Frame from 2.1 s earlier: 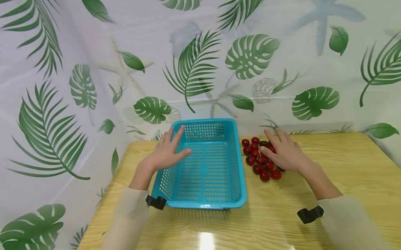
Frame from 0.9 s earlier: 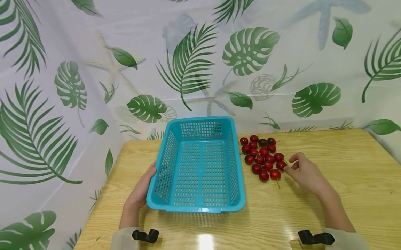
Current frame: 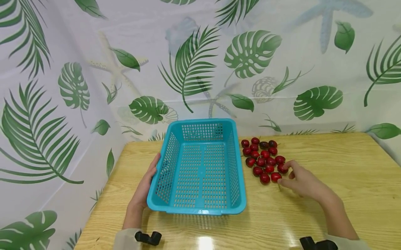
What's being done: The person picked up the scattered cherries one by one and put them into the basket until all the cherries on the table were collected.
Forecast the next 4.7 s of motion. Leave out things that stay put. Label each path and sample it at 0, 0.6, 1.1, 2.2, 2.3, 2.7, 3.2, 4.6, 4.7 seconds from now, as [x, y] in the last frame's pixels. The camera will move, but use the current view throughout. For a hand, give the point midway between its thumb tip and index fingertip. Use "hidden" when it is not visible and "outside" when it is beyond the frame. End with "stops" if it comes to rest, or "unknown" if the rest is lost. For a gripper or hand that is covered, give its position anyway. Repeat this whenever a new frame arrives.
bright red cherry: [276, 177] [276, 177] [276, 177] [273, 160] [272, 156] [243, 160] [213, 179] [219, 200] [219, 201]
right hand: [279, 170] [277, 175] [277, 174] [281, 163] [278, 161] [252, 168] [226, 182] [223, 187] [223, 186]

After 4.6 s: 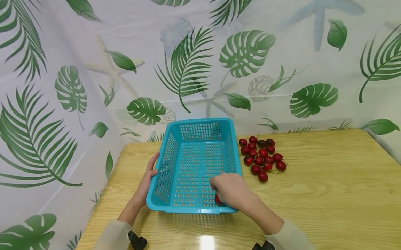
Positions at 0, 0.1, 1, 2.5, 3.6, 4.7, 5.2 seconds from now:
dark red cherry: [281, 166] [281, 166] [281, 166] hidden [280, 164] [277, 171] [269, 160]
right hand: [221, 186] [221, 186] [227, 163] [276, 170] [274, 172] [278, 162] [269, 153]

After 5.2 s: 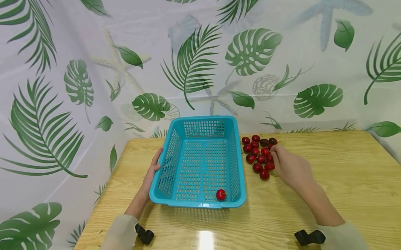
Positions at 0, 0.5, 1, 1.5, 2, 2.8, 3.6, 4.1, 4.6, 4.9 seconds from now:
dark red cherry: [271, 158] [242, 153] [227, 166] [227, 173] [225, 175] hidden [226, 171] stops
right hand: [272, 152] [245, 148] [230, 158] [233, 163] [232, 164] [230, 159] [248, 151] [279, 152] [290, 164] [289, 171]

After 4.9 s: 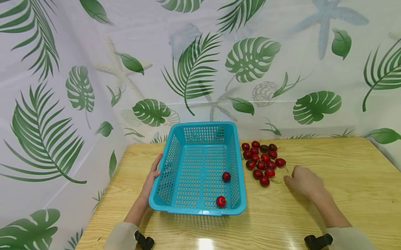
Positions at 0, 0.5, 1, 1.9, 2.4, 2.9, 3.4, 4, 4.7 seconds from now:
deep red cherry: [281, 162] [281, 162] [281, 162] [280, 160] [273, 153] [255, 154] [225, 170] [202, 189] [212, 201]
right hand: [289, 177] [288, 176] [288, 172] [287, 164] [282, 156] [265, 157] [238, 171] [216, 184] [226, 190]

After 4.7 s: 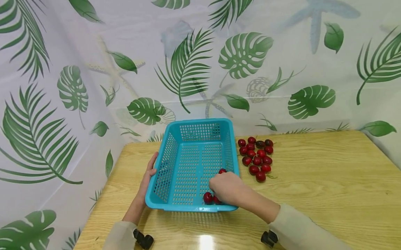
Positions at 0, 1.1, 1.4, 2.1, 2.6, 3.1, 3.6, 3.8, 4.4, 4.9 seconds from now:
right hand: [222, 186] [218, 163] [237, 152] [274, 151] [283, 164] [281, 168] [280, 166] [279, 167] [280, 170] [279, 174]

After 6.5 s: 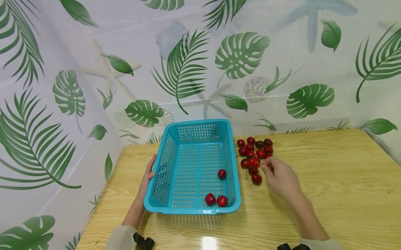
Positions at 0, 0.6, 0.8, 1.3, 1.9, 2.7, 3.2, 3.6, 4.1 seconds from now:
bright red cherry: [254, 162] [232, 163] [227, 172] [226, 179] [225, 184] [222, 190] stops
right hand: [264, 164] [245, 168] [242, 171] [239, 173] [235, 176] [232, 180] [232, 177] [244, 161] [268, 166]

